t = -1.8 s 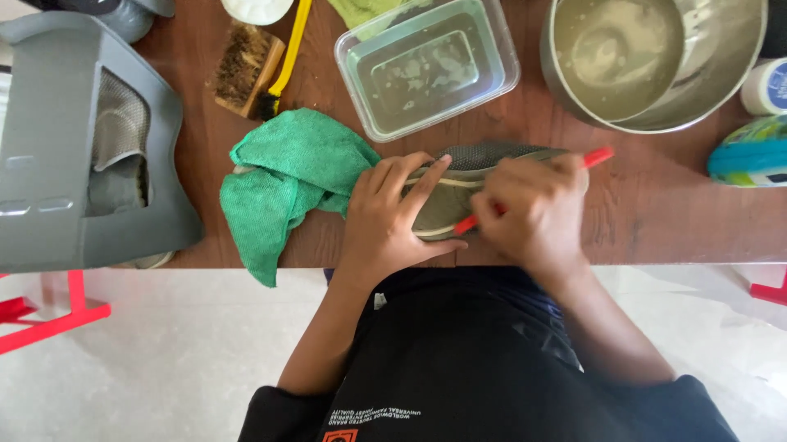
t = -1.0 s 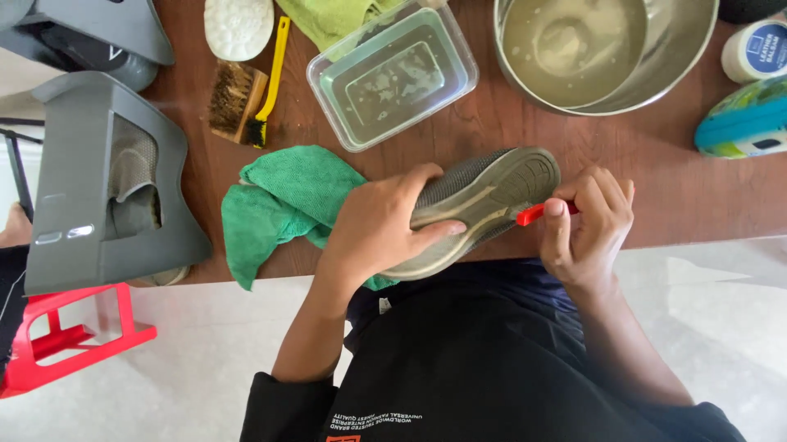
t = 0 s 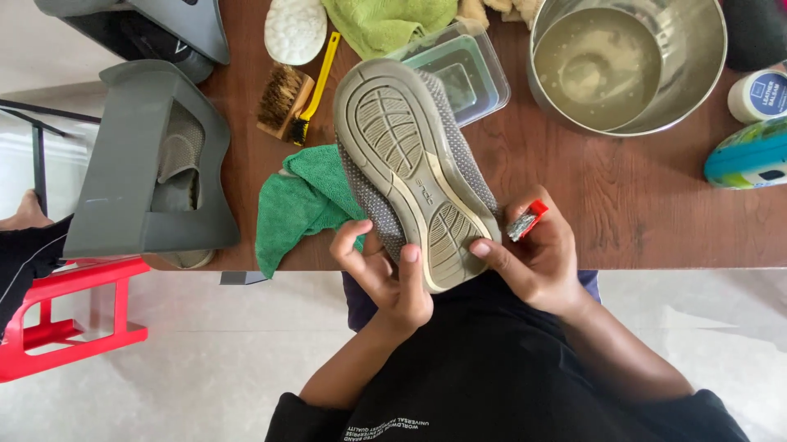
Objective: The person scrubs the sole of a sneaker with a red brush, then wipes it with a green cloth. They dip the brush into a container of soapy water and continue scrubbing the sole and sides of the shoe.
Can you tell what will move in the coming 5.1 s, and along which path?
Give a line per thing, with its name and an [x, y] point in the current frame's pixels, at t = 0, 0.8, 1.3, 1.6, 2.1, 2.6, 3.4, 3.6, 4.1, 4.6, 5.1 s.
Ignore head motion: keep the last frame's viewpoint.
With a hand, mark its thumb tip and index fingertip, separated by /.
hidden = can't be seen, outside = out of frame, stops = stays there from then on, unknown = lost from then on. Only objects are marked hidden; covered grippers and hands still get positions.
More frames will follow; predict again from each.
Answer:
grey mesh sneaker: [416, 176] [468, 230] [482, 211] [477, 185] [478, 187] [466, 190] stops
red brush: [528, 220] [541, 197] [546, 163] [603, 172] [592, 183] [524, 197] [523, 141] [532, 127] [527, 134] [515, 139] [537, 117]
left hand: [417, 243]/[369, 226] [332, 224]/[335, 184] [493, 241]/[463, 175] [494, 210]/[447, 162] [471, 208]/[445, 169] [453, 228]/[427, 176] [444, 226]/[425, 175] [443, 226]/[425, 173] [444, 223]/[423, 174] stops
right hand: [482, 242]/[511, 229] [531, 210]/[531, 214] [520, 178]/[535, 161] [537, 182]/[568, 183] [531, 179]/[568, 202] [476, 195]/[490, 222] [484, 144]/[491, 168] [493, 131]/[503, 158] [484, 147]/[496, 164] [478, 142]/[483, 170] [505, 116]/[508, 147]

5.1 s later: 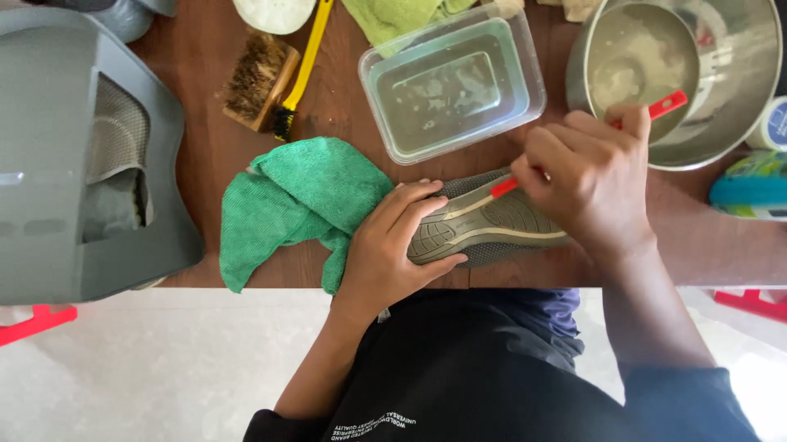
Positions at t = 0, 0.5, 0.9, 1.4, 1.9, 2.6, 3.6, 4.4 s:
grey mesh sneaker: [502, 217] [494, 217] [496, 216] [497, 217] [495, 222] [489, 225] stops
red brush: [588, 145] [539, 194] [530, 198] [508, 233] [532, 207] [534, 189] [525, 184] [480, 188]
left hand: [469, 252]/[446, 201] [445, 265]/[445, 201] [445, 267]/[444, 203] [449, 264]/[446, 204] [449, 270]/[445, 205] [445, 271]/[444, 206] [435, 274]/[431, 203] [436, 268]/[413, 202]
right hand: [547, 136]/[549, 175] [501, 176]/[506, 222] [483, 194]/[497, 215] [460, 237]/[477, 254] [481, 201]/[493, 222] [494, 179]/[505, 205] [474, 188]/[490, 200] [431, 203]/[441, 214]

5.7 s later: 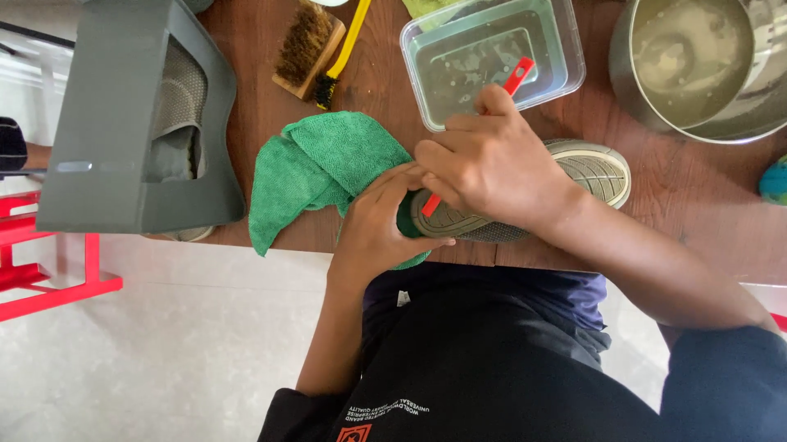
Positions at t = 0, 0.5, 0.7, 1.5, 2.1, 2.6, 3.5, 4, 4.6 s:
grey mesh sneaker: [519, 193] [520, 190] [520, 186] [512, 192] [521, 203] [528, 200] [571, 195] [577, 194] [558, 201]
red brush: [477, 138] [466, 136] [453, 161] [516, 144] [532, 158] [550, 151] [666, 213] [660, 225] [716, 210]
left hand: [457, 236]/[424, 187] [459, 235]/[423, 184] [454, 234]/[419, 183] [460, 241]/[433, 176] [493, 279]/[460, 188] [492, 272]/[465, 189] [510, 246]/[523, 189] [536, 233]/[548, 177] [552, 241]/[546, 159]
right hand: [423, 156]/[445, 169] [421, 156]/[435, 160] [412, 181]/[424, 189] [453, 157]/[494, 163] [490, 151]/[526, 172] [488, 160]/[518, 188] [635, 184]/[645, 219] [625, 201]/[625, 236] [690, 183]/[693, 210]

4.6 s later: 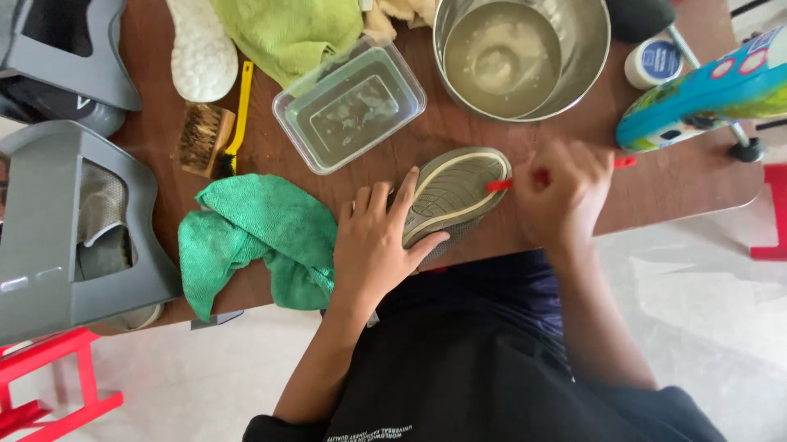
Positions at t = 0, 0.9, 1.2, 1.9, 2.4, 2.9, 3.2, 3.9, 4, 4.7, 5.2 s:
grey mesh sneaker: [437, 203] [437, 190] [437, 193] [425, 190] [416, 193] [418, 191] [415, 189] [410, 193] [410, 195] [434, 201] [436, 215]
red brush: [561, 174] [514, 190] [514, 193] [462, 201] [483, 171] [437, 193] [434, 193] [450, 171] [448, 181] [559, 196] [568, 189]
left hand: [447, 238]/[413, 172] [426, 201]/[414, 165] [409, 193]/[414, 164] [371, 198]/[388, 169] [359, 191]/[364, 159] [356, 191]/[365, 161] [349, 190]/[360, 163] [345, 192]/[361, 167] [349, 191]/[366, 169] [428, 214]/[401, 179] [435, 239]/[417, 184]
right hand: [536, 158]/[543, 179] [475, 191]/[480, 211] [472, 191]/[481, 216] [422, 209]/[430, 224] [445, 168]/[451, 183] [403, 202]/[405, 212] [392, 199]/[405, 206] [413, 171]/[426, 189] [413, 186]/[420, 201] [540, 180]/[548, 212] [548, 172]/[557, 198]

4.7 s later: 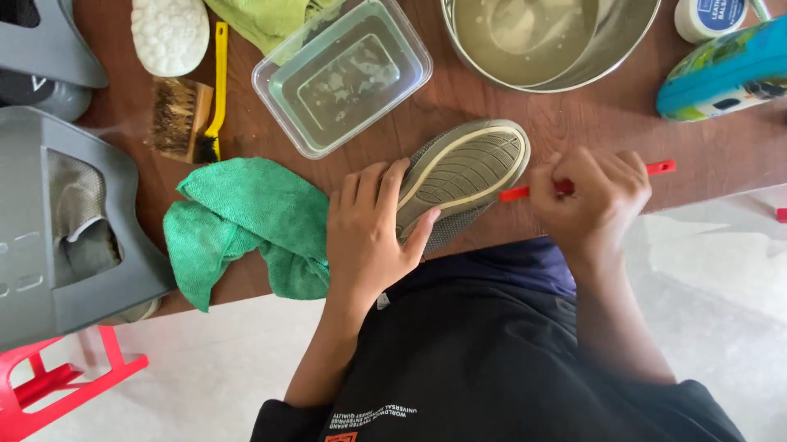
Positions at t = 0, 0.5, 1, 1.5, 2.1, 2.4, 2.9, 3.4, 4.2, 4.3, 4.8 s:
grey mesh sneaker: [443, 190] [445, 206] [444, 200] [438, 195] [434, 196] [436, 195] [443, 195] [447, 191] [434, 194] [431, 192] [403, 202]
red brush: [588, 182] [598, 172] [563, 185] [544, 145] [551, 141] [568, 151] [580, 181] [603, 172] [535, 192] [536, 194] [535, 168]
left hand: [436, 206]/[405, 165] [444, 231]/[424, 171] [486, 226]/[428, 162] [486, 217]/[424, 161] [473, 230]/[435, 145] [476, 228]/[458, 143] [479, 225]/[451, 154] [433, 198]/[453, 153] [398, 199]/[440, 159] [375, 204]/[435, 159] [318, 220]/[410, 192]
right hand: [566, 162]/[574, 200] [576, 151]/[585, 184] [524, 171]/[539, 203] [509, 131]/[527, 152] [518, 128]/[531, 148] [538, 134]/[549, 161] [549, 163]/[563, 194] [559, 160]/[570, 185] [478, 193]/[493, 212] [484, 203]/[498, 213] [504, 159]/[502, 193]

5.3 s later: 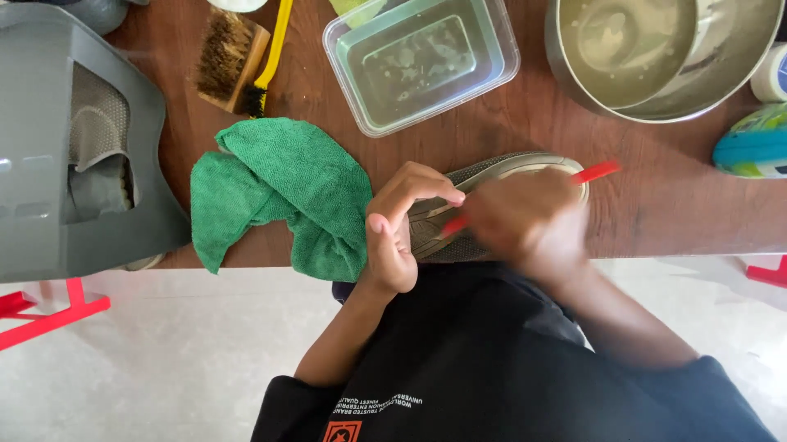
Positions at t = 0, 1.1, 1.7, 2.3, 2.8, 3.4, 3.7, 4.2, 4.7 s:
grey mesh sneaker: [482, 206] [475, 209] [474, 214] [475, 216] [476, 216] [484, 206] [483, 211] [482, 215] [470, 223]
red brush: [531, 198] [515, 184] [508, 177] [518, 172] [519, 177] [531, 209] [563, 209] [520, 184] [506, 176]
left hand: [362, 221]/[462, 200] [454, 257]/[415, 205] [454, 258]/[414, 206] [454, 256]/[414, 204] [455, 256]/[415, 205] [457, 259]/[427, 199] [457, 257]/[441, 194] [457, 258]/[416, 205] [449, 257]/[398, 219]
right hand: [480, 193]/[494, 223] [471, 177]/[487, 206] [466, 172]/[482, 196] [468, 174]/[491, 188] [471, 177]/[488, 199] [477, 227]/[488, 235] [505, 209]/[519, 237] [469, 177]/[484, 202] [459, 164]/[473, 192]

